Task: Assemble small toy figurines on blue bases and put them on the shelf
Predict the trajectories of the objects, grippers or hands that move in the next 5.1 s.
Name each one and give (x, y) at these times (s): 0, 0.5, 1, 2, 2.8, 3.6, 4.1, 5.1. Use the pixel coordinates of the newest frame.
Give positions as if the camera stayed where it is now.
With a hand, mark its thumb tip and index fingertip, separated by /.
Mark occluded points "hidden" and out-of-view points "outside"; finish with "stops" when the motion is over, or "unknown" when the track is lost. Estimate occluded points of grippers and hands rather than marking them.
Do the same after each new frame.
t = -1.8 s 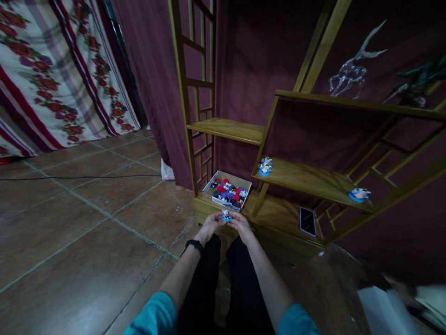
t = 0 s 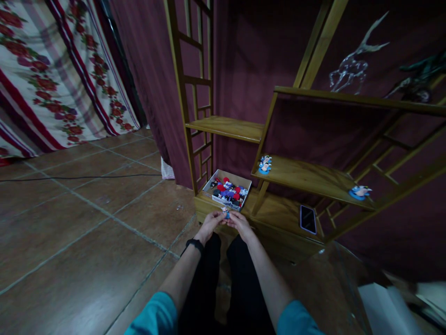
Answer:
left hand: (227, 215)/(228, 216) (226, 213)/(228, 216) (226, 216)/(227, 215) (229, 222)/(226, 214) stops

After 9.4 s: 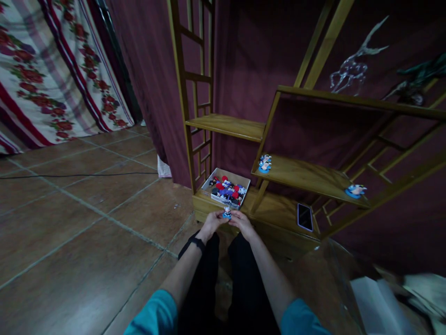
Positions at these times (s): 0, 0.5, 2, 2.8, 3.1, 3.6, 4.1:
small figurine on blue base: (226, 214) (227, 214) (229, 215) (229, 214) (231, 214) (240, 215) (345, 169)
right hand: (231, 216)/(230, 213) (231, 215)/(230, 213) (232, 215)/(230, 213) (232, 215)/(231, 212) (232, 215)/(232, 211) (241, 214)/(241, 209) (337, 172)/(339, 168)

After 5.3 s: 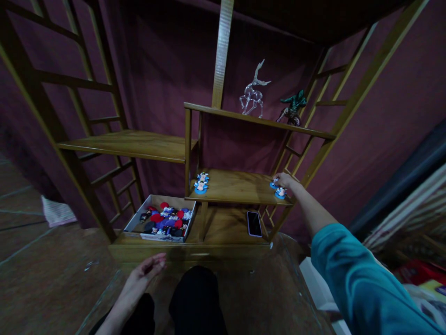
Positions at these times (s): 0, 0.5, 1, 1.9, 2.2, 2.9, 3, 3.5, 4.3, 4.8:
round purple base: hidden hidden hidden (165, 224) (165, 224) (162, 221) (161, 219) (145, 224) (149, 220) (140, 222)
left hand: (166, 264)/(167, 256) (165, 265)/(165, 257) (164, 264)/(165, 257) (145, 258)/(144, 256) (140, 234)/(138, 230) (134, 224)/(135, 221) (140, 224)/(141, 221) (149, 224)/(149, 222) (149, 219)/(153, 220) (136, 221)/(142, 222)
right hand: (275, 185)/(274, 182) (274, 183)/(275, 183) (276, 180)/(275, 180) (188, 241)/(187, 240) (176, 230)/(172, 231) (168, 222)/(166, 222) (165, 219)/(164, 219) (149, 224)/(148, 223) (153, 218)/(151, 216) (160, 230)/(159, 229)

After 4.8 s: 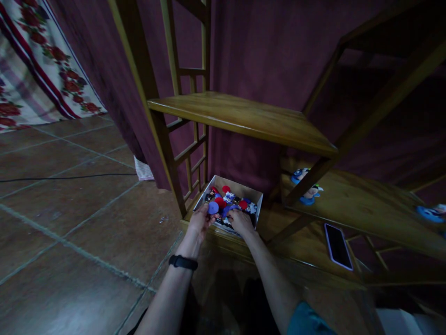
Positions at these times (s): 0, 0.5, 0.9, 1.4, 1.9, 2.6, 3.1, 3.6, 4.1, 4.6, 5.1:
round purple base: (213, 207) (213, 208) (216, 208) (220, 208) (221, 210) (220, 215) (222, 217) (225, 216) (233, 247) (241, 298) (243, 298)
white and purple figurine: (227, 221) (228, 221) (231, 203) (227, 205) (227, 206) (225, 210) (225, 211) (226, 208) (233, 228) (236, 261) (236, 260)
left hand: (209, 205)/(214, 207) (209, 205)/(213, 207) (213, 207)/(215, 207) (219, 206)/(221, 209) (223, 207)/(224, 211) (222, 211)/(222, 213) (220, 213)/(220, 215) (222, 213)/(224, 214) (230, 239)/(231, 238) (238, 281)/(237, 282) (237, 285)/(237, 284)
right hand: (229, 219)/(226, 217) (228, 221)/(226, 220) (233, 205)/(231, 201) (226, 209)/(225, 204) (227, 207)/(226, 202) (226, 211)/(222, 204) (225, 214)/(222, 203) (230, 213)/(227, 208) (239, 243)/(233, 241) (248, 295)/(242, 287) (250, 296)/(243, 281)

